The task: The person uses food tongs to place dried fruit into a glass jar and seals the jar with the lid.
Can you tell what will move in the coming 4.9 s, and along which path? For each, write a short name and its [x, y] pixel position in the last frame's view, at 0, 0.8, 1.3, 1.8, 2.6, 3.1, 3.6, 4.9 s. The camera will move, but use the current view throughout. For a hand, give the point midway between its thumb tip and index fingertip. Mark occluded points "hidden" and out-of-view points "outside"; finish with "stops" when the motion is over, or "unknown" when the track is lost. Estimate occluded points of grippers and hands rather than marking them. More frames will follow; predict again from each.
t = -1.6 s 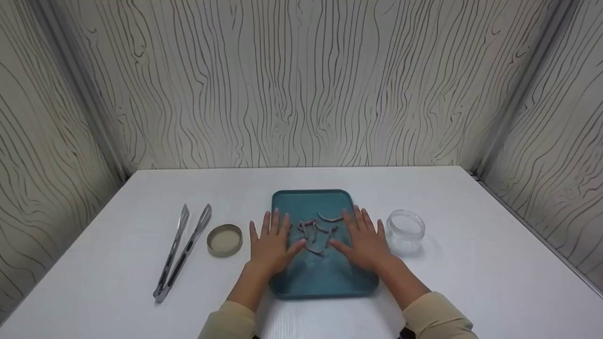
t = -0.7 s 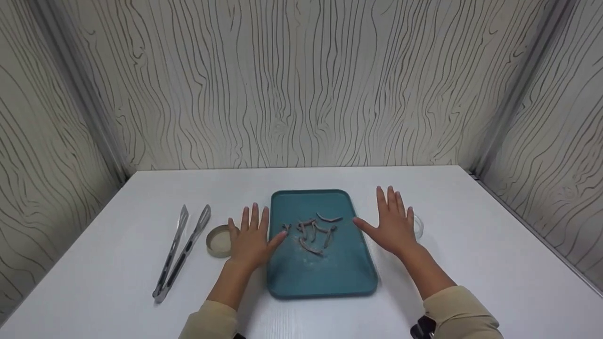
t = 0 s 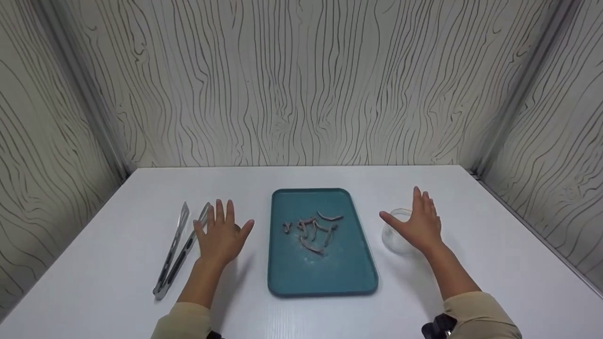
metal food tongs: [180, 250] [180, 250] [180, 250] [180, 250] [181, 249] [172, 249] [177, 239] [233, 233]
left hand: [248, 219] [200, 225] [193, 244] [187, 255] [188, 262] [177, 261] [188, 246] [246, 245]
right hand: [407, 209] [416, 221] [415, 230] stops

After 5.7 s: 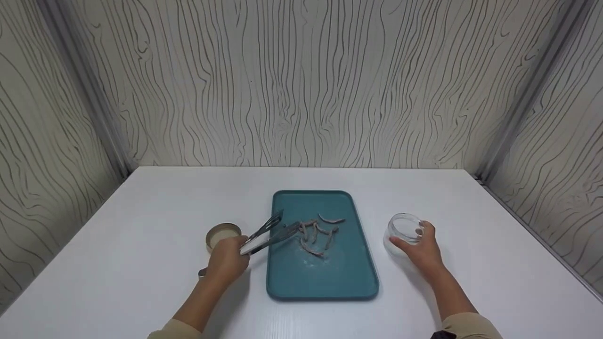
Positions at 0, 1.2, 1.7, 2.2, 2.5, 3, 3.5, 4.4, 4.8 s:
metal food tongs: [247, 246] [245, 248] [241, 246] [250, 230] [261, 218] [282, 205] [318, 200] [355, 217] [366, 227]
short dried fruit strip: hidden [286, 229] [284, 224] [294, 207] [307, 195] [330, 184] [367, 182] [404, 204] [409, 215]
left hand: [253, 257] [252, 258] [250, 255] [257, 239] [268, 227] [287, 215] [318, 213] [360, 227] [368, 238]

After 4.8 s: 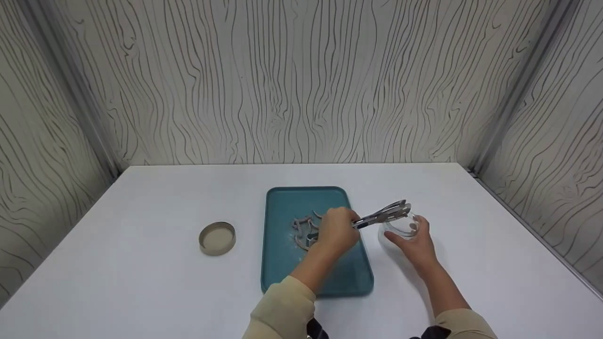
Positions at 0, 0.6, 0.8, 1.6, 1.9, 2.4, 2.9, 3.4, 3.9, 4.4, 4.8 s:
metal food tongs: [360, 223] [364, 227] [364, 226] [338, 215] [312, 210] [281, 206] [260, 214] [251, 228] [259, 247] [264, 256] [263, 257]
short dried fruit strip: [403, 210] [406, 215] [407, 217] [413, 226] stops
left hand: [363, 234] [367, 239] [367, 239] [341, 228] [319, 220] [288, 215] [269, 222] [260, 239] [267, 258] [270, 266] [270, 267]

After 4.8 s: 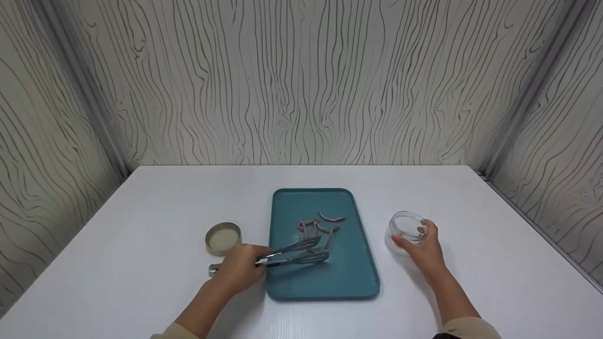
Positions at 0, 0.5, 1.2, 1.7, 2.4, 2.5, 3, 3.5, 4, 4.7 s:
metal food tongs: [268, 259] [266, 259] [264, 258] [263, 259] [268, 243] [269, 237] [284, 219] [310, 206] [339, 204] [361, 217]
curved dried fruit strip: [312, 250] [312, 250] [311, 248] [311, 247] [318, 229] [320, 224] [336, 204] [362, 192] [390, 193] [411, 208]
left hand: [274, 269] [273, 270] [273, 268] [271, 268] [275, 253] [277, 247] [292, 227] [316, 214] [343, 214] [366, 227]

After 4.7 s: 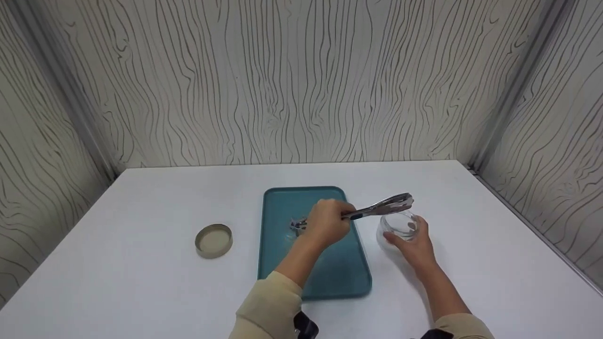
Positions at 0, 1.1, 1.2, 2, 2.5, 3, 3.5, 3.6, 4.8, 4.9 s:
metal food tongs: [351, 215] [364, 225] [364, 226] [353, 225] [338, 220] [306, 210] [269, 214] [266, 215] [275, 246] [275, 247]
curved dried fruit strip: [401, 204] [407, 215] [406, 217] [409, 231] stops
left hand: [357, 224] [368, 238] [367, 238] [356, 236] [344, 229] [314, 221] [278, 224] [275, 224] [281, 254] [282, 257]

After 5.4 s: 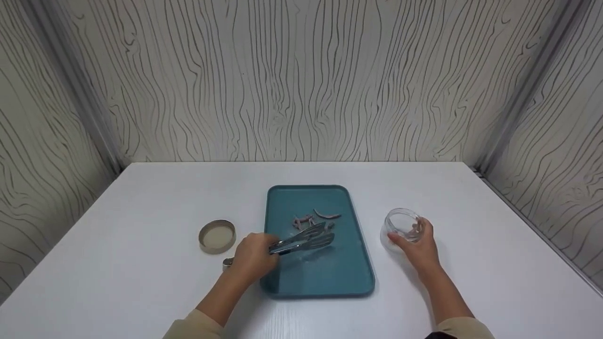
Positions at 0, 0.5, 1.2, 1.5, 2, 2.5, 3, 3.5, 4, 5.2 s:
metal food tongs: [278, 249] [275, 247] [272, 247] [272, 245] [272, 233] [281, 219] [303, 209] [329, 205] [352, 212] [362, 230]
straight dried fruit strip: [327, 233] [326, 231] [324, 228] [323, 225] [323, 213] [331, 199] [356, 192] [384, 189] [406, 198] [408, 221]
left hand: [284, 260] [282, 259] [281, 255] [280, 253] [281, 241] [290, 226] [310, 218] [335, 214] [355, 221] [366, 240]

